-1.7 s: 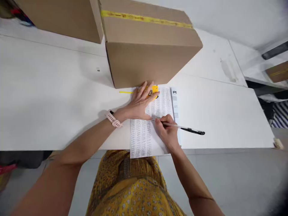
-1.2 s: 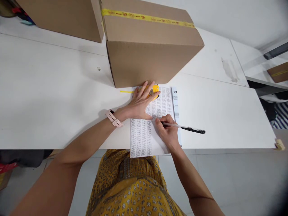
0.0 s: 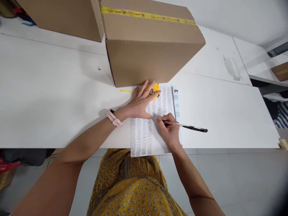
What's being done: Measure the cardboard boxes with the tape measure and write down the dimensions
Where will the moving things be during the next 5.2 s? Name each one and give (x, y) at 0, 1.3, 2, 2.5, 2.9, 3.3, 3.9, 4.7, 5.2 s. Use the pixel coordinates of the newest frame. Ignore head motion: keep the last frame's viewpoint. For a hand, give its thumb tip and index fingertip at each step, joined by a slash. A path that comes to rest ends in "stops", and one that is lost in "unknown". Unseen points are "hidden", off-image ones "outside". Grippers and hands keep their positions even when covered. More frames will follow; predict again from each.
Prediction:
yellow tape measure: (155, 91) (155, 91) (155, 91) (155, 91) (155, 91) (155, 91) (155, 91) (152, 92) (161, 139)
black and clear pen: (183, 125) (183, 125) (184, 125) (185, 124) (185, 124) (184, 124) (184, 124) (174, 135) (174, 135)
left hand: (151, 118)/(161, 93) (150, 117)/(160, 93) (151, 118)/(161, 93) (149, 117)/(161, 93) (149, 117)/(161, 93) (150, 117)/(161, 93) (150, 117)/(161, 93) (156, 99)/(156, 89) (164, 148)/(158, 120)
right hand: (158, 117)/(161, 123) (159, 117)/(163, 123) (160, 116)/(163, 122) (161, 116)/(164, 122) (160, 116)/(164, 122) (160, 116)/(164, 122) (160, 116)/(164, 122) (184, 118)/(178, 109) (178, 134)/(172, 126)

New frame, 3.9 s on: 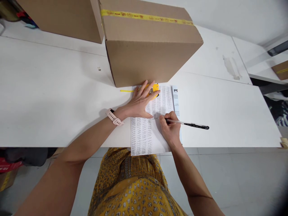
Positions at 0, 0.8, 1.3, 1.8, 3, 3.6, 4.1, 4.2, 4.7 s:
brown cardboard box with yellow tape: (149, 43) (149, 43) (149, 43) (149, 43) (155, 85) (156, 112) stops
yellow tape measure: (155, 91) (152, 92) (161, 138) (0, 31) (106, 140) (26, 85) (52, 80) (51, 83) (47, 87)
black and clear pen: (184, 124) (187, 156) stops
left hand: (150, 117)/(161, 93) (156, 99)/(156, 89) (164, 147)/(158, 120) unknown
right hand: (161, 116)/(165, 121) (184, 118)/(178, 109) (178, 133)/(173, 126) (271, 28)/outside (192, 119)/(195, 99) (223, 86)/(221, 85) (201, 89)/(195, 80) (200, 89)/(194, 80) (198, 88)/(191, 81)

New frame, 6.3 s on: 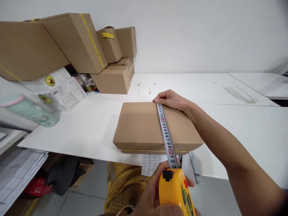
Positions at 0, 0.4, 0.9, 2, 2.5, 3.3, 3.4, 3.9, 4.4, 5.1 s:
brown cardboard box with yellow tape: (154, 128) (154, 128) (157, 128) (155, 110) (155, 111) (155, 113) (154, 115) (159, 117) (160, 110) (163, 109)
yellow tape measure: (176, 192) (159, 195) (112, 164) (152, 176) (153, 176) (119, 179) (103, 165) (118, 143) (129, 131) (134, 139)
black and clear pen: (180, 160) (180, 160) (180, 160) (180, 160) (180, 160) (180, 160) (180, 160) (180, 160) (180, 160) (191, 154)
left hand: (166, 215)/(183, 174) outside/(161, 165) (116, 170)/(112, 145) (158, 202)/(157, 161) (160, 203)/(159, 163) (127, 205)/(126, 153) (115, 182)/(109, 143) (124, 152)/(121, 130) (136, 140)/(132, 124) (144, 151)/(142, 127)
right hand: (152, 102)/(156, 105) (171, 82)/(165, 87) (204, 136)/(192, 119) (181, 95)/(169, 89) (172, 97)/(161, 90) (184, 97)/(173, 86) (186, 101)/(180, 87) (195, 119)/(201, 101) (189, 122)/(197, 109) (186, 143)/(185, 138)

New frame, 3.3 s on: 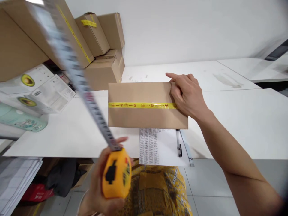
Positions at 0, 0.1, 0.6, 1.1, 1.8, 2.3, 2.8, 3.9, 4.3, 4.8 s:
brown cardboard box with yellow tape: (148, 106) (147, 108) (152, 108) (153, 102) (156, 101) stops
yellow tape measure: (117, 173) (99, 162) (113, 140) (124, 127) (129, 133) (144, 160) (153, 164) (142, 93) stops
black and clear pen: (179, 142) (179, 142) (179, 142) (179, 142) (185, 141) (235, 137) (227, 142) (200, 144) (192, 132) (192, 131)
left hand: (124, 197)/(121, 148) (111, 177)/(102, 140) (120, 147)/(115, 126) (131, 135)/(126, 119) (139, 144)/(135, 121) (143, 169)/(151, 145) (150, 180)/(160, 143) (166, 151)/(171, 141) (173, 169)/(174, 140) (174, 163)/(172, 142)
right hand: (174, 86)/(164, 75) (176, 89)/(170, 75) (187, 106)/(192, 88) (182, 111)/(188, 97) (181, 131)/(180, 127) (234, 135)/(231, 130) (220, 143)/(220, 141) (184, 133)/(177, 129) (170, 127)/(173, 128) (172, 128)/(176, 132)

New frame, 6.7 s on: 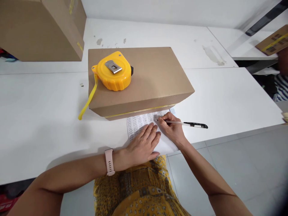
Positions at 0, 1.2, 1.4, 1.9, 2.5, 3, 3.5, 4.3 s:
black and clear pen: (183, 123) (183, 122) (186, 114) (183, 115) stops

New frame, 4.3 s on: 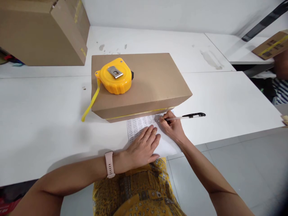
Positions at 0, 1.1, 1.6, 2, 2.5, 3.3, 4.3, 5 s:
yellow tape measure: (116, 76) (115, 74) (144, 86) (117, 75) (51, 76) (69, 81) (169, 157) (132, 153)
black and clear pen: (182, 118) (190, 135) stops
right hand: (160, 119)/(164, 122) (180, 114)/(174, 108) (221, 83)/(181, 91) (195, 50)/(196, 70) (176, 68)/(182, 73) (168, 69)/(174, 82) unknown

